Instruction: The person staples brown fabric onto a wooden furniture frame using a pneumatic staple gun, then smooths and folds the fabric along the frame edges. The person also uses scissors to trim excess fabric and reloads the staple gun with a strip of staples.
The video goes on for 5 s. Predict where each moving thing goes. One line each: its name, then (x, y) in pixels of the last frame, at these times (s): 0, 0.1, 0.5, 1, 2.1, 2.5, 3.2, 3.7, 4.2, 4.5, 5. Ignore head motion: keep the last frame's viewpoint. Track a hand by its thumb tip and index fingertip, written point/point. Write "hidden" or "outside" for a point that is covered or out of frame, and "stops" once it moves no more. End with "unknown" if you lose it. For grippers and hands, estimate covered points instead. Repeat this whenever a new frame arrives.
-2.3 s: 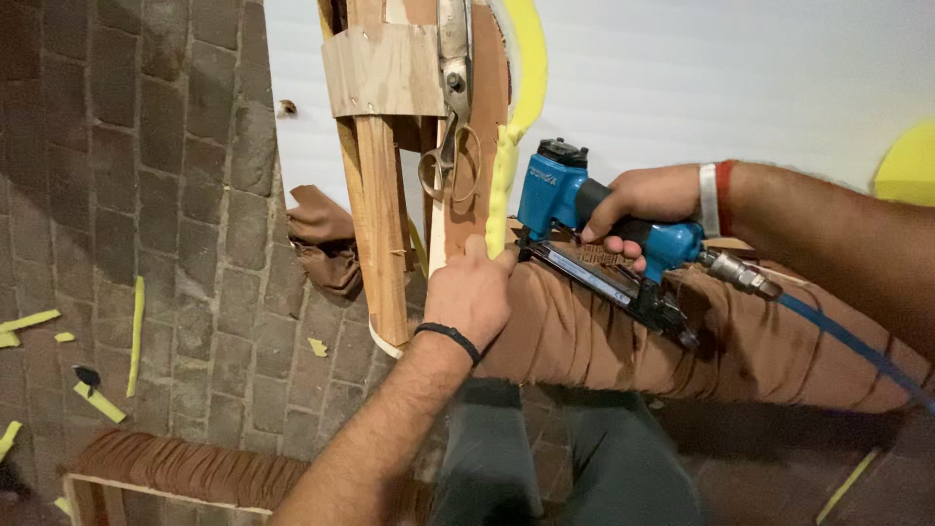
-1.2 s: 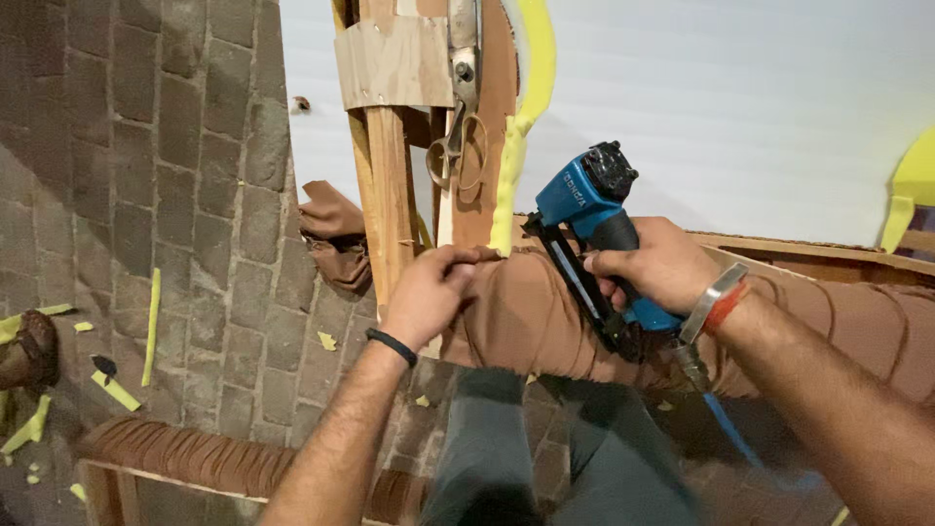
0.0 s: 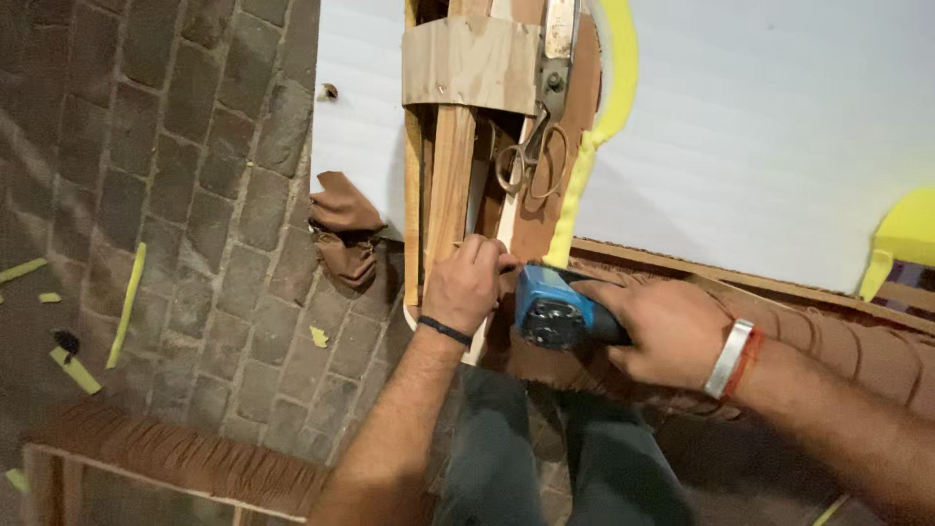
blue pneumatic staple gun: (562, 310) (562, 310) (542, 308) (562, 364) (534, 320) (577, 393) (894, 348) (890, 422) stops
brown pleated upholstery fabric: (730, 336) (754, 321) (750, 326) (698, 348) (725, 357) (731, 359) (777, 368) (764, 366) (704, 346) (686, 340) (800, 450)
left hand: (505, 258)/(501, 255) (509, 259)/(503, 256) (494, 244)/(495, 231) (420, 293)/(420, 283) (478, 246)/(460, 226) (448, 274)/(441, 262) (514, 324)/(533, 305) (525, 283)/(571, 285) (523, 288)/(547, 285) (525, 276)/(538, 275) (565, 408)/(565, 399)
right hand: (612, 356)/(571, 281) (610, 352)/(573, 278) (601, 342)/(575, 289) (566, 411)/(584, 394) (524, 360)/(535, 349) (547, 428)/(578, 396) (827, 370)/(891, 358) (535, 389)/(574, 369) (512, 329)/(551, 345) (528, 330)/(536, 329) outside

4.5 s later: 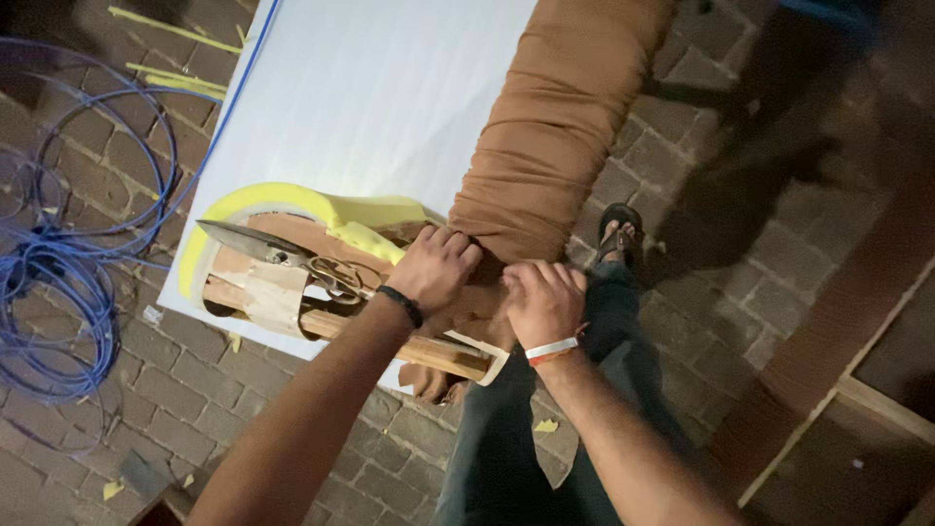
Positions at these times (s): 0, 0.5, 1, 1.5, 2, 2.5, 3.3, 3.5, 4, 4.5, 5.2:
brown pleated upholstery fabric: (552, 131) (558, 130) (558, 130) (557, 125) (554, 133) (554, 133) (586, 68) outside stops
left hand: (465, 272)/(469, 258) (496, 326)/(491, 321) (600, 510)/(601, 467) (462, 274)/(468, 264) (449, 244)/(456, 225) (484, 205)/(498, 187) (540, 87)/(527, 81) (605, 68)/(574, 40) (591, 96)/(558, 58) (588, 80)/(535, 77) outside
right hand: (511, 283)/(511, 275) (595, 371)/(583, 354) (652, 355)/(628, 337) (511, 285)/(510, 272) (527, 267)/(545, 238) (545, 215)/(561, 192) (617, 148)/(629, 133) (690, 18)/outside (605, 8)/outside outside outside

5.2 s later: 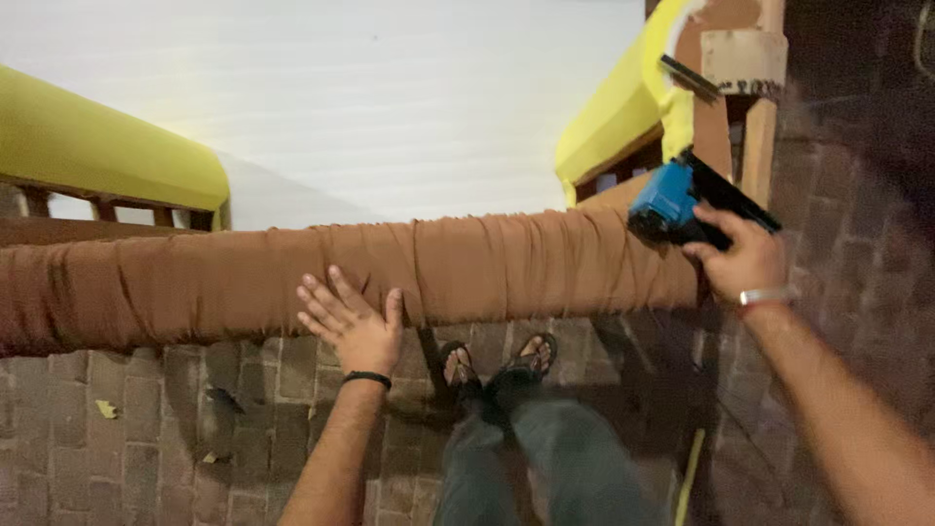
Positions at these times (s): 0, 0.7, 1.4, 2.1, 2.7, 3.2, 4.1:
blue pneumatic staple gun: (690, 209) (723, 112) (731, 101) (776, 159) stops
brown pleated upholstery fabric: (336, 278) (336, 278) (336, 278) (541, 268) (532, 263) stops
left hand: (395, 292)/(330, 269) (588, 307)/(524, 304) (685, 285)/(645, 295) (663, 288)/(650, 295) (629, 288)/(600, 295) (626, 282)/(607, 293) (636, 292)/(629, 291)
right hand: (682, 252)/(701, 213) (706, 165)/(707, 124) (725, 139)/(719, 95) (681, 237)/(649, 238) (642, 229)/(618, 235) (621, 233)/(604, 244) (635, 224)/(612, 235)

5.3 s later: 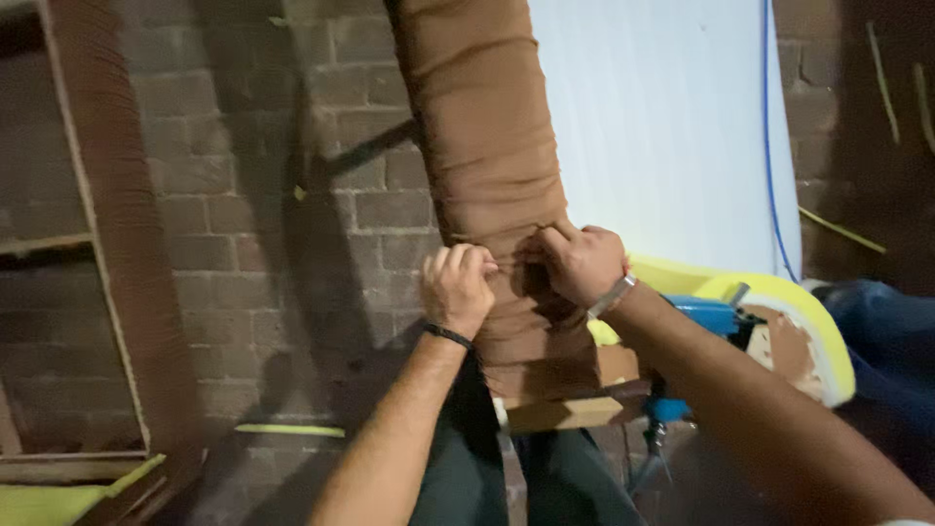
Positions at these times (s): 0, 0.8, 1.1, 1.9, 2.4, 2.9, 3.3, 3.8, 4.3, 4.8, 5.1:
brown pleated upholstery fabric: (497, 175) (498, 169) (489, 151) (494, 157) (487, 135) (488, 135) (486, 112) (486, 112) (486, 144) (490, 154) (486, 142)
left hand: (489, 259)/(487, 261) (466, 227)/(464, 220) (483, 195)/(477, 200) (467, 189)/(462, 179) (482, 185)/(476, 185) (475, 196)/(470, 183) (503, 192)/(498, 186) (554, 218)/(553, 193) (484, 197)/(474, 182) (471, 194)/(472, 193) (467, 165)/(450, 130)
right hand: (544, 258)/(541, 240) (555, 216)/(548, 199) (530, 191)/(518, 178) (541, 182)/(533, 161) (522, 184)/(507, 159) (502, 181)/(508, 172) (612, 206)/(605, 197) (552, 191)/(552, 177) (533, 187)/(519, 153) (538, 190)/(520, 170) (519, 138)/(513, 107)

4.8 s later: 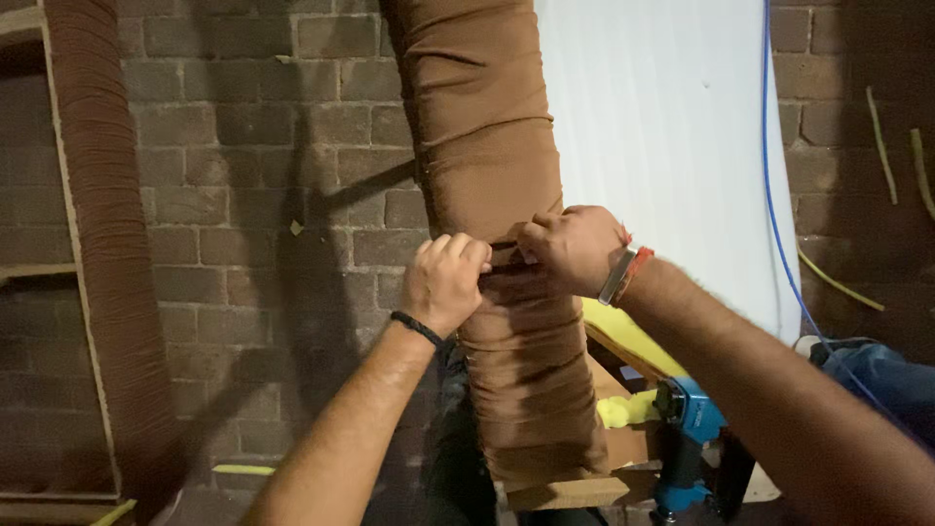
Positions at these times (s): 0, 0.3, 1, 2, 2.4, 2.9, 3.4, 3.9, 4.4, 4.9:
brown pleated upholstery fabric: (500, 226) (497, 218) (500, 211) (498, 189) (492, 171) (494, 156) (491, 156) (483, 128) (482, 116) (483, 132)
left hand: (478, 262)/(479, 262) (475, 234)/(459, 198) (470, 230)/(459, 219) (452, 195)/(461, 203) (483, 159)/(466, 132) (475, 150)/(475, 152) (451, 126)/(446, 102) (459, 113)/(454, 112) (458, 101)/(443, 68) (451, 89)/(450, 90)
right hand: (546, 260)/(529, 239) (531, 215)/(526, 184) (544, 215)/(549, 202) (535, 179)/(528, 167) (520, 150)/(516, 114) (508, 159)/(519, 149) (530, 87)/(529, 71) (513, 106)/(501, 88) (514, 80)/(503, 44) (512, 89)/(508, 62)

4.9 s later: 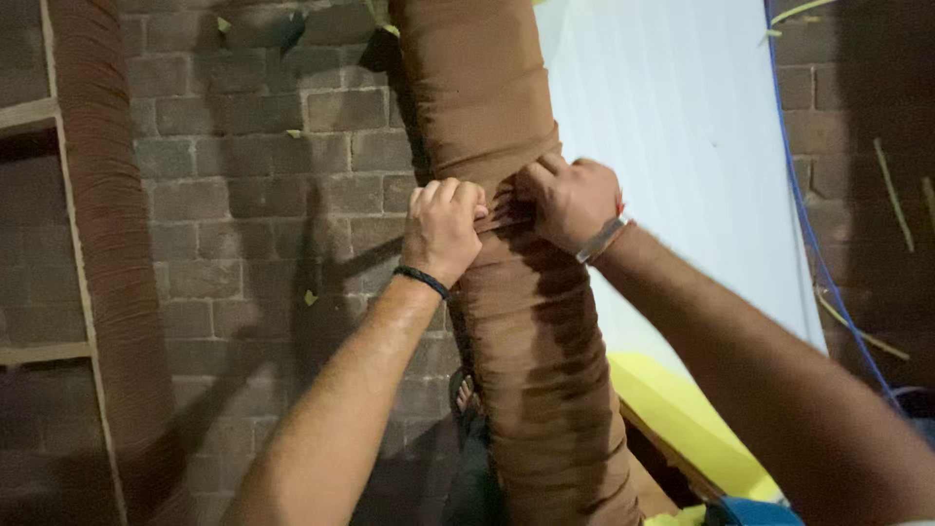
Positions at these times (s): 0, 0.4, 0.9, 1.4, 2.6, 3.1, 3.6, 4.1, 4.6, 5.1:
brown pleated upholstery fabric: (511, 248) (510, 235) (498, 202) (495, 174) (504, 218) (497, 179) (491, 136) (487, 102) (483, 112) (485, 116)
left hand: (475, 203)/(475, 205) (452, 186)/(450, 175) (468, 150)/(471, 147) (486, 173)/(463, 131) (488, 176)/(469, 142) (481, 156)/(480, 153) (470, 118)/(452, 71) (464, 91)/(467, 89) (456, 138)/(445, 116) (458, 127)/(454, 124)
right hand: (536, 200)/(533, 176) (557, 176)/(553, 155) (509, 147)/(510, 136) (516, 162)/(498, 115) (512, 162)/(504, 129) (523, 174)/(513, 143) (525, 124)/(530, 73) (511, 86)/(501, 66) (534, 123)/(520, 92) (520, 123)/(509, 104)

